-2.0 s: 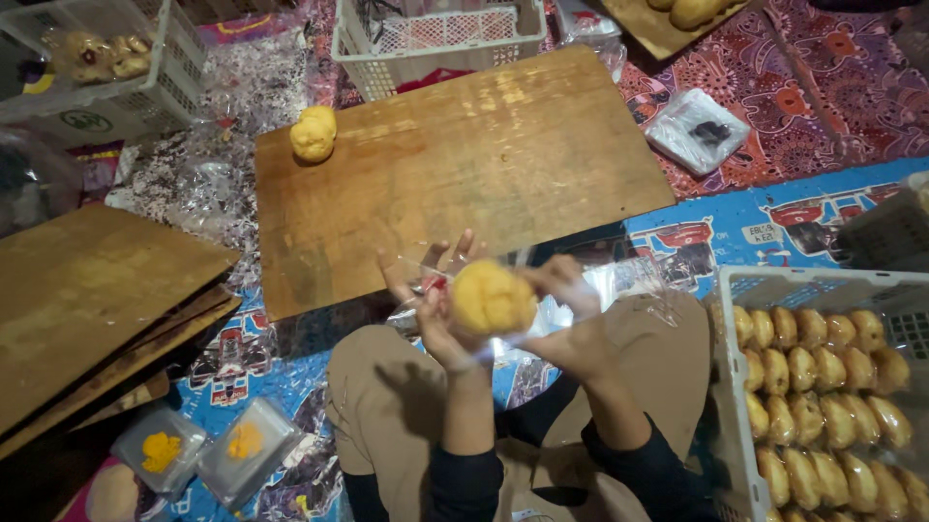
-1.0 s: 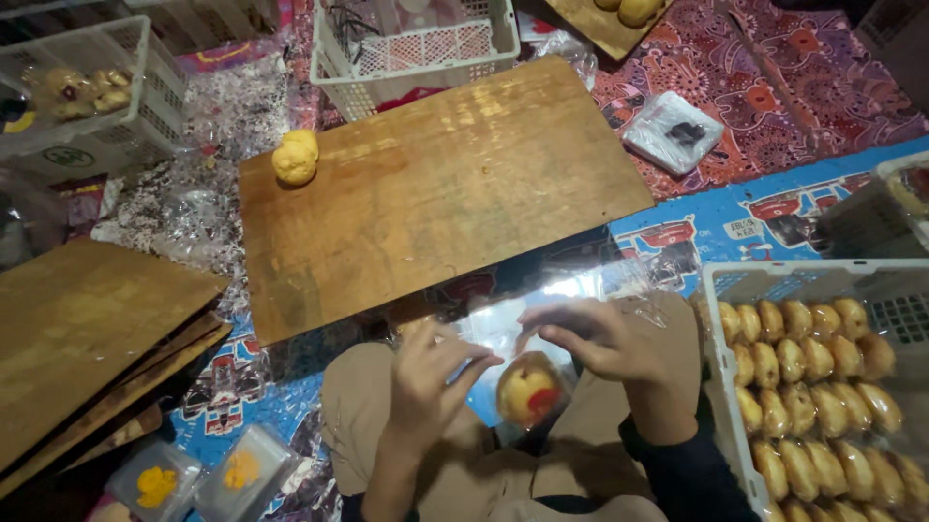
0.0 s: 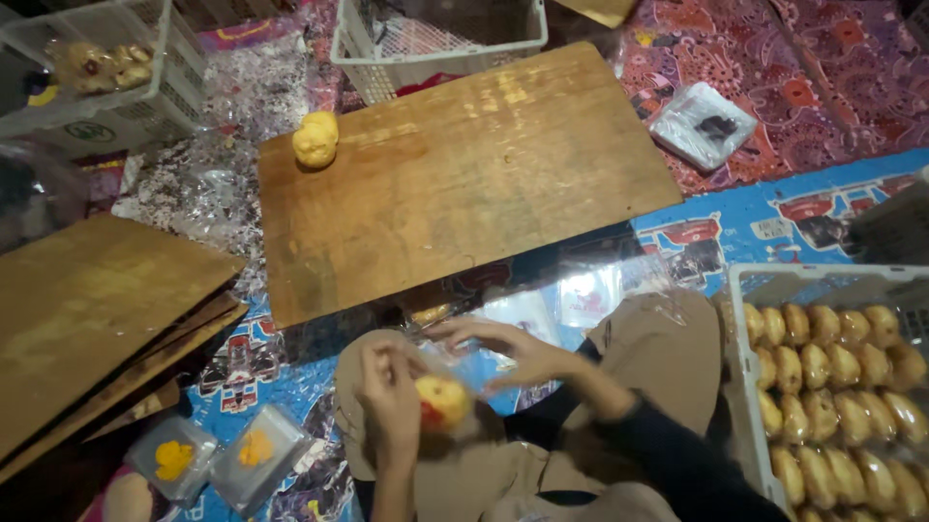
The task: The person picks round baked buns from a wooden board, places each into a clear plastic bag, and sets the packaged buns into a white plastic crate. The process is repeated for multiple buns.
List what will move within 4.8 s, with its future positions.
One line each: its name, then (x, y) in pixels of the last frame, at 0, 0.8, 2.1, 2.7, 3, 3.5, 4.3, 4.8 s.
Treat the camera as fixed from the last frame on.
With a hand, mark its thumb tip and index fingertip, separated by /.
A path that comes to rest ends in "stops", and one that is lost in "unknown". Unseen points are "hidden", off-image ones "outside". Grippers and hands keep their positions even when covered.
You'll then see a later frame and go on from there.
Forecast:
round golden bun: (441, 402) (417, 314) stops
clear plastic bag with red logo: (438, 397) (416, 316) stops
round golden bun: (314, 146) (314, 146) (314, 146) (314, 146) (314, 146) (314, 146) (450, 303) (493, 324)
clear plastic bag with red logo: hidden hidden (589, 298) (538, 348) (528, 276) (296, 384) (361, 315) (425, 318)
left hand: (392, 350)/(385, 342) (400, 324)/(390, 328) (537, 366)/(528, 349) (525, 330)/(531, 325) (546, 334)/(551, 312) (271, 378)/(267, 370) (321, 323)/(327, 295) (390, 332)/(399, 305)
right hand: (475, 383)/(454, 348) (562, 304)/(564, 302) (583, 283)/(584, 272) (546, 361)/(537, 342) (519, 304)/(522, 269) (322, 242)/(299, 208) (443, 324)/(446, 277) (489, 360)/(502, 308)

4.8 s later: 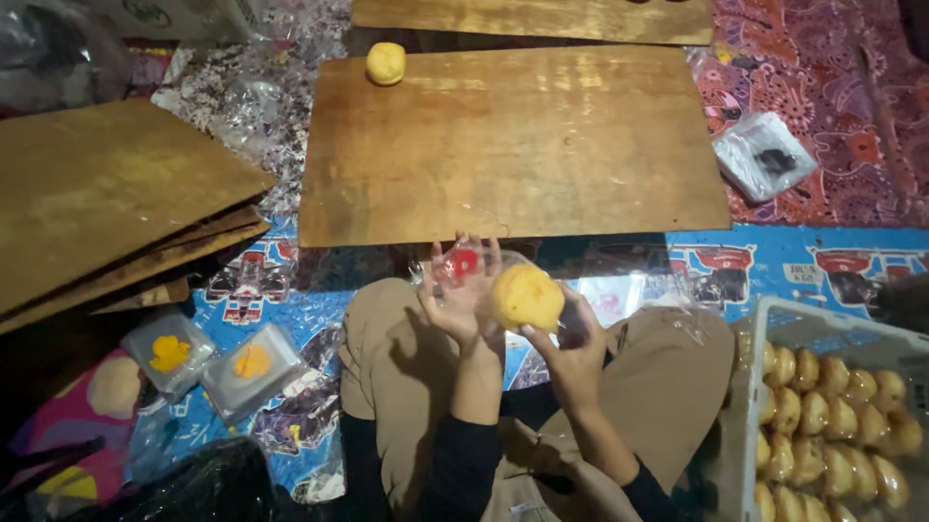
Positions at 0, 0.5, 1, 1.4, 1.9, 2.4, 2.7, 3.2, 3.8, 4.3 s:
round golden bun: (527, 299) (528, 262) (474, 266) (474, 287) (529, 424) (550, 378) (543, 347) (463, 361) (504, 373) (469, 381)
clear plastic bag with red logo: (462, 276) (479, 258) (465, 262) (472, 289) (527, 413) (545, 376) (538, 351) (460, 358) (502, 375) (465, 382)
left hand: (425, 280)/(438, 257) (469, 265)/(447, 230) (518, 303)/(512, 228) (522, 315)/(513, 260) (539, 341)/(539, 334) (542, 362)/(551, 349) (544, 357)/(537, 345) (471, 358)/(467, 356) (512, 373)/(511, 361) (454, 351)/(455, 342)
right hand: (524, 328)/(547, 282) (523, 304)/(560, 260) (502, 299)/(525, 236) (544, 302)/(542, 279) (561, 369)/(557, 357) (580, 362)/(578, 354) (573, 375)/(566, 361) (643, 287)/(642, 272) (545, 379)/(525, 370) (675, 307)/(677, 293)

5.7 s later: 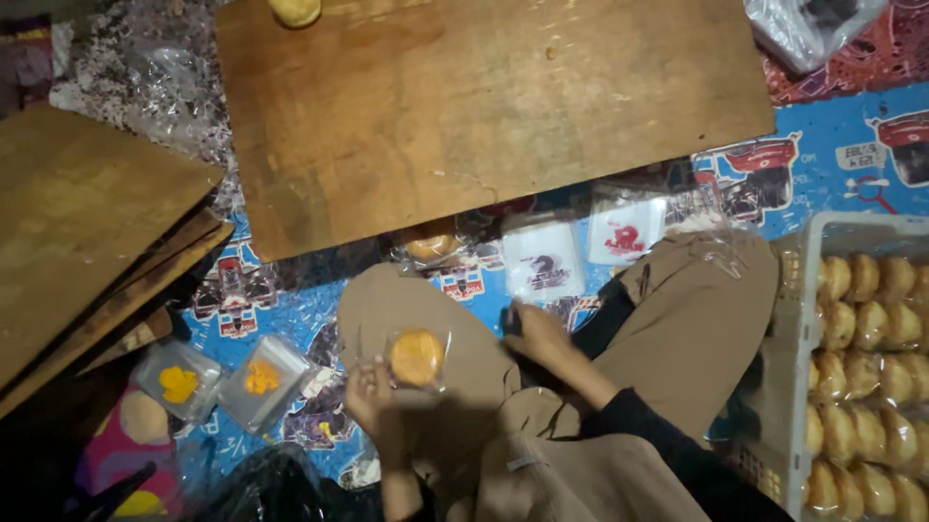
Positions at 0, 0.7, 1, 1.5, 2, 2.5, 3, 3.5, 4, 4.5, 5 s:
round golden bun: (417, 358) (472, 288) stops
clear plastic bag with red logo: (417, 358) (471, 288) stops
round golden bun: (295, 7) (295, 7) (295, 7) (295, 7) outside (282, 14) (402, 211) (468, 292) (493, 307) (548, 382) (501, 370)
clear plastic bag with red logo: hidden hidden (617, 234) (611, 199) (288, 283) (300, 309) (323, 314) (440, 290) (480, 302) (546, 378) (499, 370)
left hand: (382, 358)/(387, 365) (491, 304)/(472, 284) (583, 293)/(542, 250) (629, 284)/(644, 252) (270, 285)/(262, 271) (275, 317)/(276, 299) (277, 328)/(286, 294) (434, 303)/(430, 249) (481, 301)/(460, 268) (528, 346)/(517, 338) (504, 361)/(495, 349)
right hand: (512, 333)/(514, 316) (633, 211)/(633, 207) (623, 266)/(614, 251) (590, 228)/(593, 187) outside (273, 24)/outside (401, 226)/(402, 183) (481, 335)/(510, 262) (539, 308)/(562, 257) (580, 330)/(562, 290) (520, 361)/(517, 353)

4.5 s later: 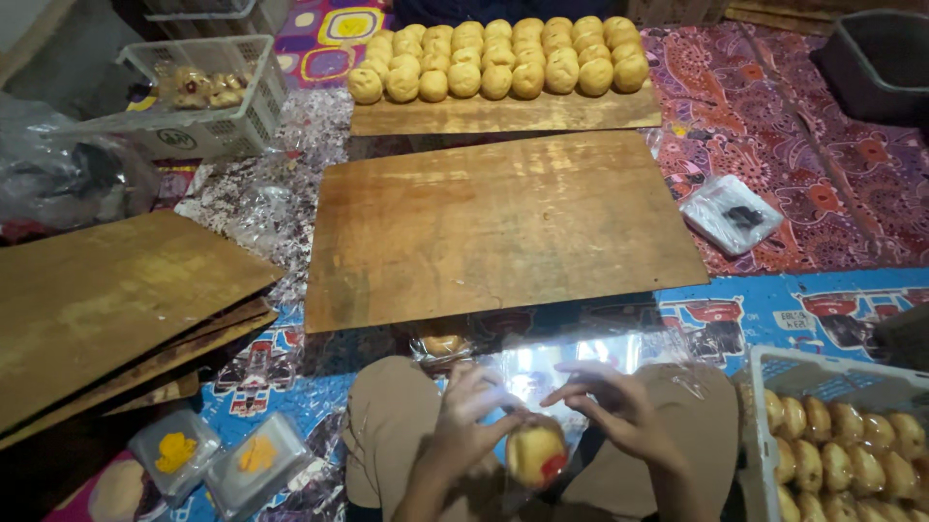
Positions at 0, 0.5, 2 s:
round golden bun: (536, 452) (497, 433) (494, 423)
clear plastic bag with red logo: (534, 444) (495, 430) (493, 426)
left hand: (521, 415)/(513, 405) (501, 422)/(495, 405) (495, 443)/(486, 440)
right hand: (564, 403)/(551, 366) (514, 431)/(512, 417) (532, 452)/(506, 437)

